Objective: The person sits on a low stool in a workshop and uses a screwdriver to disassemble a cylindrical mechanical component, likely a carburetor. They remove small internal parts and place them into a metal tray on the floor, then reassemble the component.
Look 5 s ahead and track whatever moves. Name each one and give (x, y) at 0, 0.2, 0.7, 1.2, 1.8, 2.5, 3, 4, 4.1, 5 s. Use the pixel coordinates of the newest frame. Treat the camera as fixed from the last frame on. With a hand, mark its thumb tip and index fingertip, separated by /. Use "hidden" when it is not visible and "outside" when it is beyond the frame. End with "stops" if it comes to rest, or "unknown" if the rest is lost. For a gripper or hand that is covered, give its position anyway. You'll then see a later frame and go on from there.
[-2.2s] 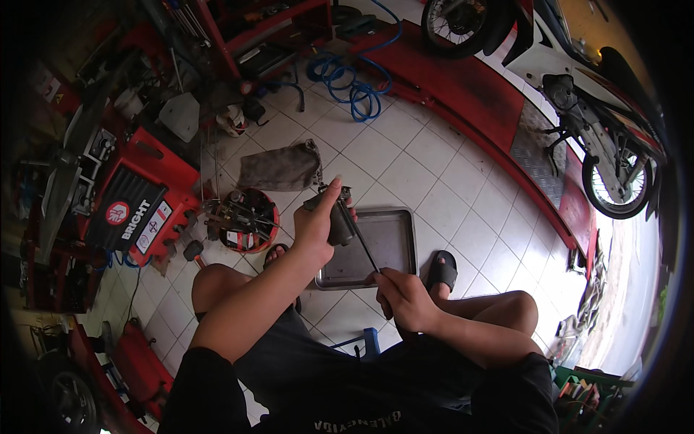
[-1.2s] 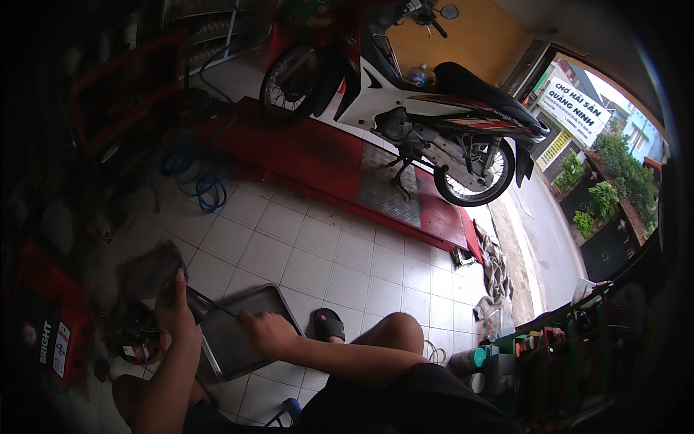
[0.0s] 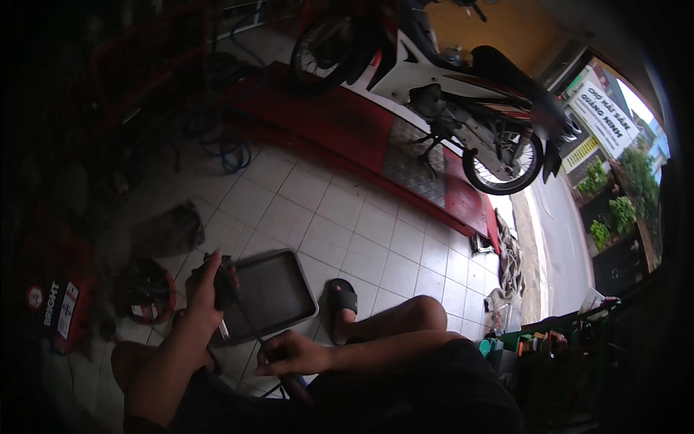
dark cylindrical motor housing: (219, 288) (223, 282) (236, 314) stops
cast metal motor end cap: (211, 266) (215, 256) (235, 284) (232, 284) (235, 281) stops
left hand: (217, 253)/(223, 262) (223, 242)/(227, 253) (237, 273)/(242, 281) (234, 273)/(242, 282) (230, 271)/(242, 276) stops
right hand: (262, 372)/(264, 368) (266, 334)/(252, 348) (268, 382)/(274, 374) (273, 379)/(272, 374) (261, 367)/(255, 365) (271, 368)/(256, 364) (268, 373)/(259, 365) stops

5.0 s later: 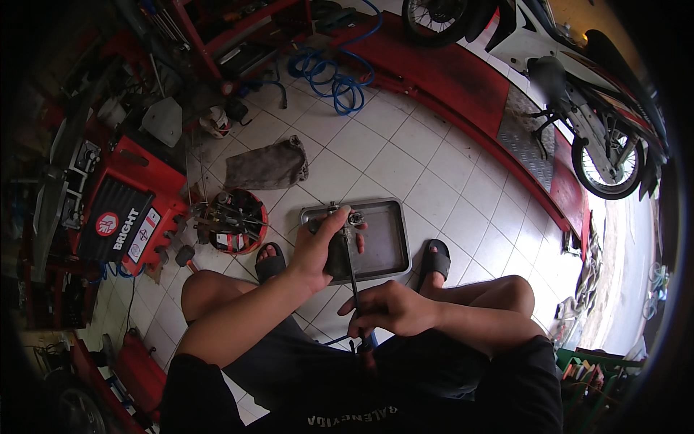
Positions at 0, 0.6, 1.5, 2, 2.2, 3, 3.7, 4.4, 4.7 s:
long screwdriver with dark red handle: (356, 297) (357, 297) (401, 228) (405, 220) (413, 208) (407, 223) (396, 252) (351, 273) (347, 274)
dark cylindrical motor housing: (337, 256) (338, 256) (359, 246) (362, 232) (368, 221) (371, 218) (271, 180) (260, 186) (259, 193)
cast metal motor end cap: (346, 218) (343, 219) (353, 219) (362, 207) (362, 194) (368, 197) (258, 155) (246, 161) (249, 165)
left hand: (339, 209)/(352, 214) (340, 210)/(351, 215) (368, 212)/(363, 214) (365, 201)/(356, 201) (369, 188)/(361, 189) (379, 191)/(370, 189) (236, 150)/(261, 153) (223, 159)/(249, 159) (225, 163)/(250, 164)
right hand: (355, 326)/(346, 316) (352, 324)/(342, 314) (375, 240)/(381, 233) (380, 223)/(385, 220) (380, 211)/(387, 211) (387, 211)/(394, 216) (377, 244)/(385, 249) (338, 271)/(342, 269) (336, 272)/(338, 266)

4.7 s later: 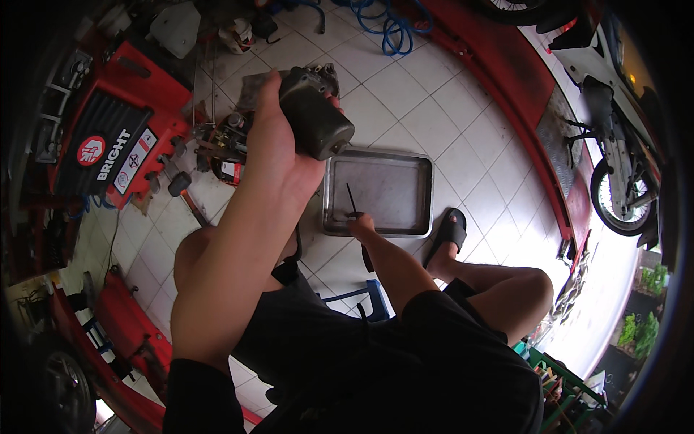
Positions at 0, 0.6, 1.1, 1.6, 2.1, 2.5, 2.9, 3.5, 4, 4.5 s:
long screwdriver with dark red handle: (359, 225) (433, 176) (490, 176) (478, 174) (493, 169) (496, 171) (512, 174) (524, 177) (399, 207) (340, 236)
dark cylindrical motor housing: (318, 124) (384, 131) (432, 209) (435, 214) (441, 213) (439, 212) (435, 218) (436, 228) (375, 143) (345, 142)
cast metal motor end cap: (311, 84) (393, 92) (455, 203) (453, 209) (461, 207) (462, 205) (483, 193) (524, 195) (386, 214) hidden
motor armature with steel shaft: hidden hidden hidden hidden hidden hidden (448, 212) (445, 221) (379, 96) (343, 89)
left hand: (277, 74)/(309, 83) (371, 73)/(391, 89) (443, 238)/(456, 167) (436, 245)/(460, 166) (443, 249)/(473, 166) (440, 248)/(476, 162) (427, 245)/(474, 165) (429, 242)/(487, 175) (409, 130)/(387, 78) (386, 116)/(351, 65)
right hand: (348, 221)/(350, 215) (419, 179)/(408, 181) (462, 234)/(459, 190) (455, 238)/(451, 201) (458, 233)/(456, 200) (456, 231)/(456, 200) (494, 200)/(481, 187) (537, 184)/(493, 178) (380, 205)/(383, 213) (337, 199)/(338, 211)

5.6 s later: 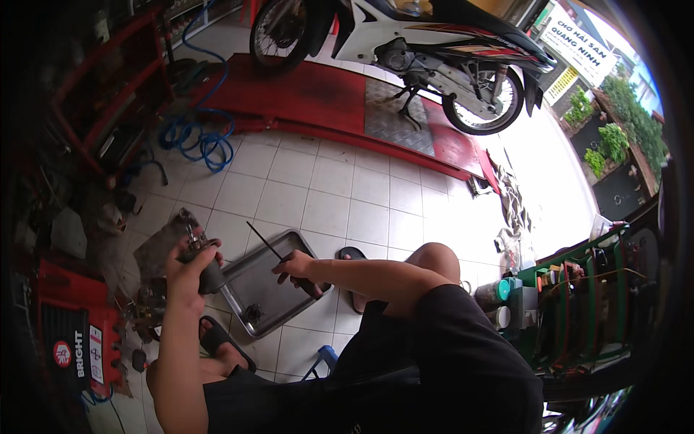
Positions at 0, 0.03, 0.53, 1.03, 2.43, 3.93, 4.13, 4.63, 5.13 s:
long screwdriver with dark red handle: (284, 261) (287, 257) (282, 234) (269, 252) (260, 267) (269, 273) (270, 274) (280, 259) (291, 260)
dark cylindrical motor housing: (206, 272) (211, 270) (262, 287) (272, 285) (268, 294) (269, 292) (270, 289) (274, 283) (276, 287)
motor armature with steel shaft: (195, 244) (201, 243) (320, 269) (299, 279) (271, 310) (265, 309) (254, 295) (159, 288) (106, 298)
left hand: (216, 250)/(204, 229) (220, 250)/(208, 229) (279, 299)/(265, 251) (290, 300)/(277, 250) (285, 310)/(271, 268) (286, 307)/(278, 248) (288, 305)/(280, 244) (289, 302)/(285, 241) (286, 311)/(288, 258)
right hand: (275, 271)/(278, 274) (277, 268)/(281, 271) (284, 269)/(285, 262) (286, 285)/(292, 273) (279, 286)/(287, 281) (285, 284)/(287, 276) (287, 283)/(290, 275) (288, 275)/(297, 270) (290, 279)/(301, 277)

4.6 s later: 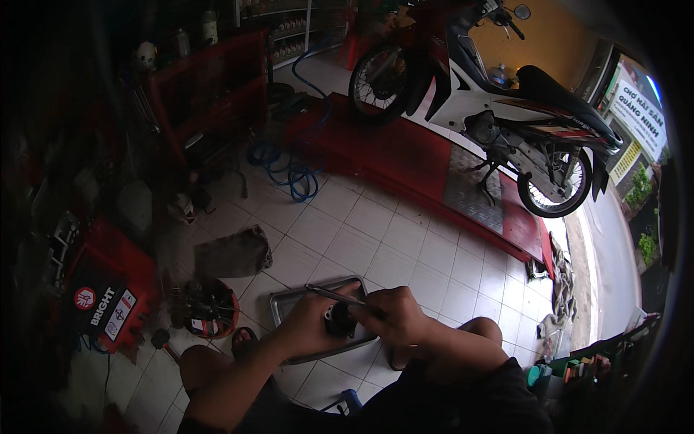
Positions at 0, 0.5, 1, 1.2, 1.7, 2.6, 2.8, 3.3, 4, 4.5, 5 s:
long screwdriver with dark red handle: (352, 301) (362, 304) (337, 299) (337, 310) (470, 241) (321, 326) (318, 332) (333, 331) (328, 308) (333, 340) (335, 351)
dark cylindrical motor housing: (338, 320) (339, 324) (330, 325) (331, 327) (284, 313) (260, 293) (266, 286) (276, 284) (275, 283) (282, 316) (296, 310)
motor armature with steel shaft: (343, 317) (334, 320) (337, 320) (342, 320) (405, 260) (305, 325) (302, 324) (300, 330) stops
left hand: (346, 340)/(359, 285) (341, 347)/(358, 301) (337, 346)/(347, 293) (335, 346)/(346, 287) (286, 333)/(295, 279) (265, 273)/(267, 268) (265, 265)/(269, 264) (278, 264)/(278, 263) (262, 270)/(281, 255) (292, 314)/(276, 302) (300, 315)/(292, 300)
right hand: (356, 316)/(364, 314) (357, 320)/(366, 321) (344, 321)/(355, 319) (342, 321)/(352, 321) (439, 244)/(437, 272) (317, 321)/(319, 333) (308, 328)/(311, 338) (327, 337)/(331, 334) (326, 314)/(324, 314) (331, 343)/(333, 344) (330, 352)/(332, 360)

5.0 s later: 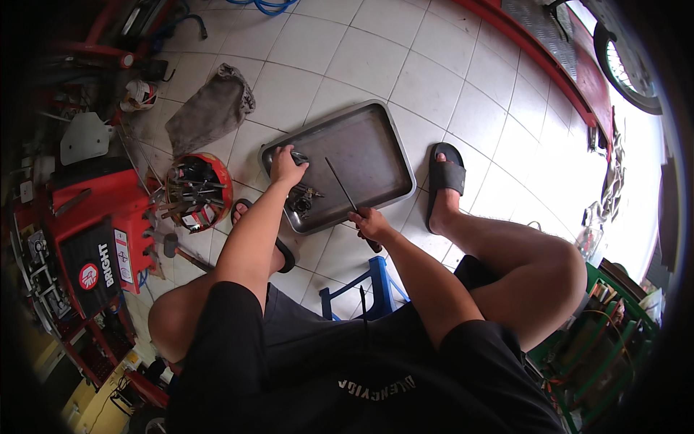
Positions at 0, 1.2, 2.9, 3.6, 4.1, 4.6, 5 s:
long screwdriver with dark red handle: (355, 208) (348, 162) (330, 296) (330, 291) (327, 330) (343, 313) (339, 313)
dark cylindrical motor housing: (297, 161) (279, 200) (279, 200) (279, 200) (279, 200) hidden hidden
cast metal motor end cap: (300, 203) (191, 206) (130, 233) (154, 263) (204, 277) (224, 264) (244, 260)
left hand: (305, 164)/(291, 146) (160, 204)/(212, 167) (110, 250)/(135, 173) (159, 287)/(150, 189) (193, 296)/(214, 200) (206, 281)/(228, 194) (230, 276)/(244, 193)
right hand: (348, 212)/(353, 220) (363, 190)/(343, 196) (356, 315)/(338, 317) (337, 313)/(345, 301) (320, 352)/(317, 342) (313, 318)/(325, 319) (314, 310)/(315, 312)

